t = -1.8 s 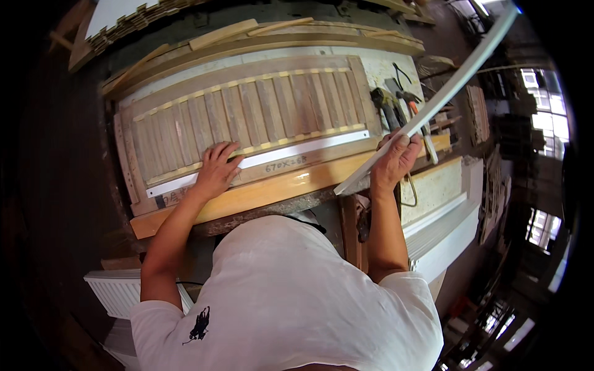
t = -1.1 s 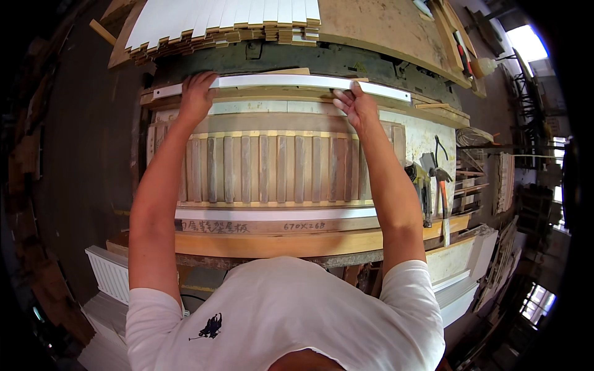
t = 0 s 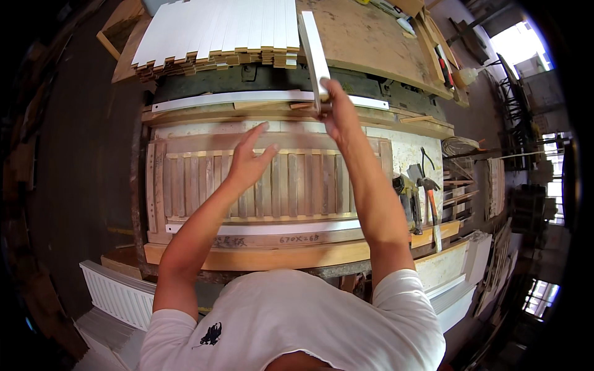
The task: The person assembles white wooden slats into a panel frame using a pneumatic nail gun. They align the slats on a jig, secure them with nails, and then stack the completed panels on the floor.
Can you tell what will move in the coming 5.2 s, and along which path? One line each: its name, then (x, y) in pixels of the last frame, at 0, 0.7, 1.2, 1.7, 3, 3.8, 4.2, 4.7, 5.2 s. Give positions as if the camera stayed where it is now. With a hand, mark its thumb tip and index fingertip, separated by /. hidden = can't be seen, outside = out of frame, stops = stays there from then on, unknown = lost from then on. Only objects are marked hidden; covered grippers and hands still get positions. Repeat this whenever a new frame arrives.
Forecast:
white slat: hidden hidden hidden hidden (330, 191) (320, 185) stops
white slat: (316, 60) (356, 186) (349, 177) (339, 178) (310, 183) (284, 188) (288, 178) (285, 183) (285, 183)
left hand: (278, 146)/(267, 123) (354, 190)/(348, 188) (347, 184)/(333, 173) (336, 185)/(325, 178) (313, 191)/(309, 185) (291, 192)/(279, 175) (291, 191)/(281, 168) (294, 210)/(287, 188) (290, 223)/(286, 204)
right hand: (322, 83)/(319, 90) (372, 196)/(372, 193) (360, 192)/(365, 180) (346, 194)/(350, 186) (315, 195)/(314, 195) (307, 194)/(308, 187) (300, 197)/(304, 179) (303, 133)/(306, 131) (297, 27)/(287, 42)

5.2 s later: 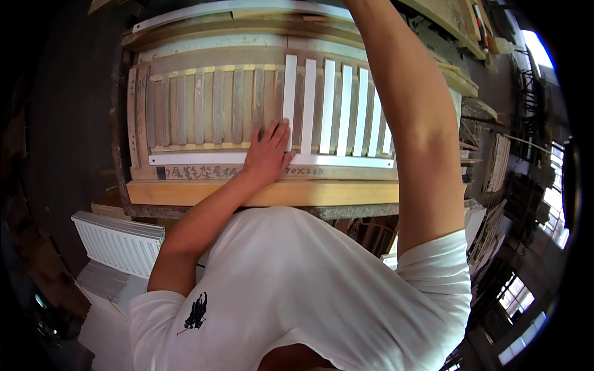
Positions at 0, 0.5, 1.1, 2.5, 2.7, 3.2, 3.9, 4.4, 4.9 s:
white slat: hidden (309, 59) (240, 100) (211, 103) (206, 100) (180, 101) (168, 104) (153, 107) (154, 102)
left hand: (290, 153)/(287, 130) (285, 93)/(284, 85) (248, 110)/(239, 102) (219, 117)/(204, 103) (213, 115)/(198, 103) (190, 112)/(178, 105) (178, 113)/(166, 105) (167, 114)/(159, 104) (162, 112)/(159, 100)
right hand: outside (297, 100)/(311, 95) (272, 122)/(279, 109) (229, 144)/(228, 117) (229, 152)/(228, 126) (210, 154)/(205, 127) (196, 159)/(191, 131) (196, 159)/(191, 131) (195, 164)/(190, 134)

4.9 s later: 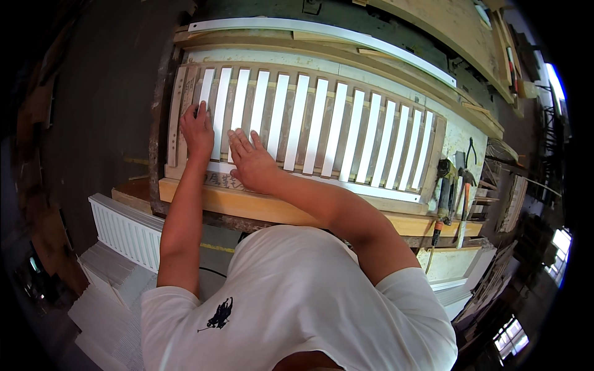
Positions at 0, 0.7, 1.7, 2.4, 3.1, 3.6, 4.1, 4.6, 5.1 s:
long white rail: (332, 31) (331, 36) (322, 75) (325, 80) (324, 71) stops
green pneumatic nail gun: (446, 187) (446, 187) (446, 187) (446, 187) (446, 187) (446, 187) (442, 188) (449, 198) (426, 184)
left hand: (207, 115)/(205, 103) (199, 77)/(182, 64) (198, 69)/(201, 58) (216, 71)/(208, 59) (325, 151)/(328, 120) (321, 149)/(326, 120) (318, 147)/(326, 119) (363, 171)/(365, 138) (387, 209)/(408, 172)
right hand: (233, 172)/(233, 143) (425, 79)/(440, 78) (435, 113)/(434, 109) (414, 127)/(430, 121) (398, 138)/(420, 132) (397, 138)/(417, 131) (440, 173)/(451, 170) (451, 192)/(449, 181) (429, 186)/(424, 163)

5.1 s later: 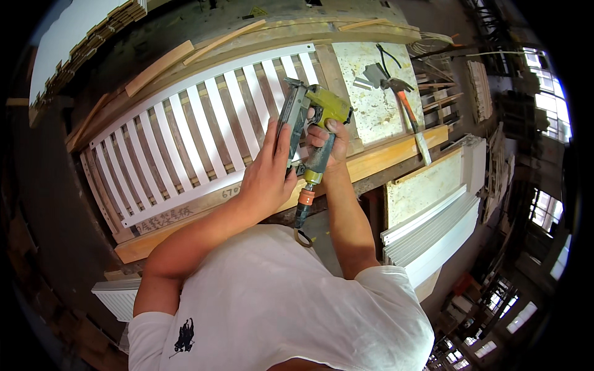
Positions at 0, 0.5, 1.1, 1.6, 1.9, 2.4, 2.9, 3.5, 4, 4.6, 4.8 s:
green pneumatic nail gun: (314, 125) (325, 128) (367, 169) (369, 173) (369, 167) (363, 153) (359, 151) (346, 135) (345, 87) (336, 66) (335, 65)
strip of nails: (362, 86) (362, 86) (362, 86) (360, 89) (373, 92) (359, 133) (354, 131) hidden hidden hidden hidden
left hand: (291, 174)/(284, 125) (297, 208)/(295, 159) (351, 86)/(349, 81) (346, 88)/(343, 83) (357, 100)/(358, 91) (351, 140)/(353, 128) (346, 134)/(348, 125) (321, 187)/(330, 166) (335, 108)/(323, 92) (328, 86)/(316, 80) (327, 86)/(318, 81)
right hand: (333, 122)/(315, 101) (343, 125)/(325, 108) (382, 176)/(376, 157) (382, 179)/(375, 161) (382, 171)/(375, 153) (378, 161)/(370, 139) (378, 156)/(366, 134) (364, 138)/(352, 119) (334, 83)/(331, 84) (324, 64)/(321, 65) (324, 66)/(321, 66)

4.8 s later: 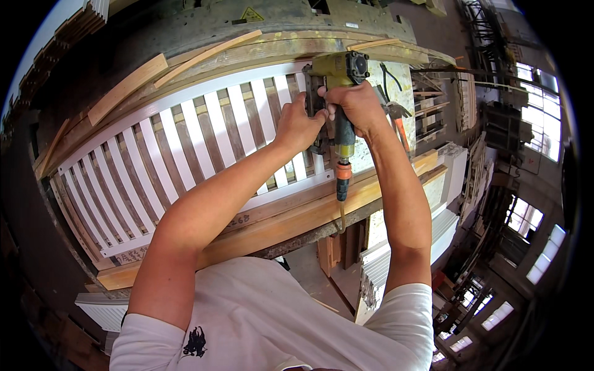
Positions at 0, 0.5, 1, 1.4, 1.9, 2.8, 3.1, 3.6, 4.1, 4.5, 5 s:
green pneumatic nail gun: (337, 94) (322, 96) (317, 95) (309, 96) (295, 99) (273, 101) (270, 101) (252, 107) (248, 107) (247, 107) (224, 111)
left hand: (323, 113)/(312, 104) (312, 115)/(303, 109) (304, 117)/(296, 109) (297, 119)/(291, 110) (286, 122)/(279, 113) (266, 125)/(263, 117) (264, 128)/(259, 117) (249, 132)/(244, 121) (247, 130)/(241, 121) (245, 131)/(240, 119) (227, 135)/(220, 123)
right hand: (326, 96)/(321, 93) (312, 102)/(304, 97) (305, 102)/(299, 97) (295, 102)/(291, 100) (282, 109)/(276, 103) (256, 115)/(251, 107) (251, 116)/(248, 109) (236, 121)/(232, 113) (231, 118)/(229, 117) (224, 118)/(225, 119) (207, 129)/(203, 120)

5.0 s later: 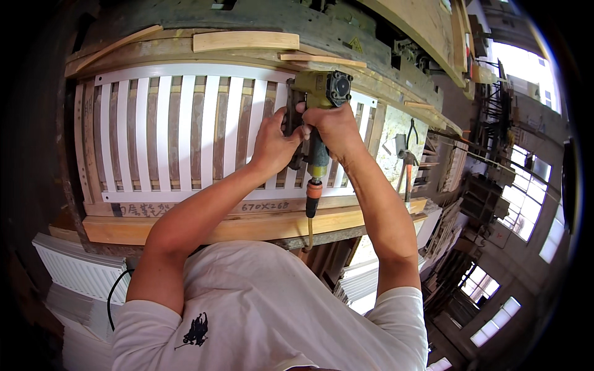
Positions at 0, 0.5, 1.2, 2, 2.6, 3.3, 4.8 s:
green pneumatic nail gun: (317, 109) (303, 103) (293, 102) (272, 95) (252, 91) (229, 85) (198, 83)
left hand: (305, 128)/(299, 115) (292, 125)/(286, 110) (285, 124)/(277, 114) (265, 113)/(261, 104) (247, 113)/(242, 105) (232, 110)/(224, 96) (204, 107)/(197, 94)
right hand: (305, 116)/(302, 107) (290, 111)/(286, 105) (280, 111)/(276, 104) (254, 97)/(258, 106) (231, 98)/(233, 100) (204, 95)/(206, 95) (174, 94)/(177, 95)

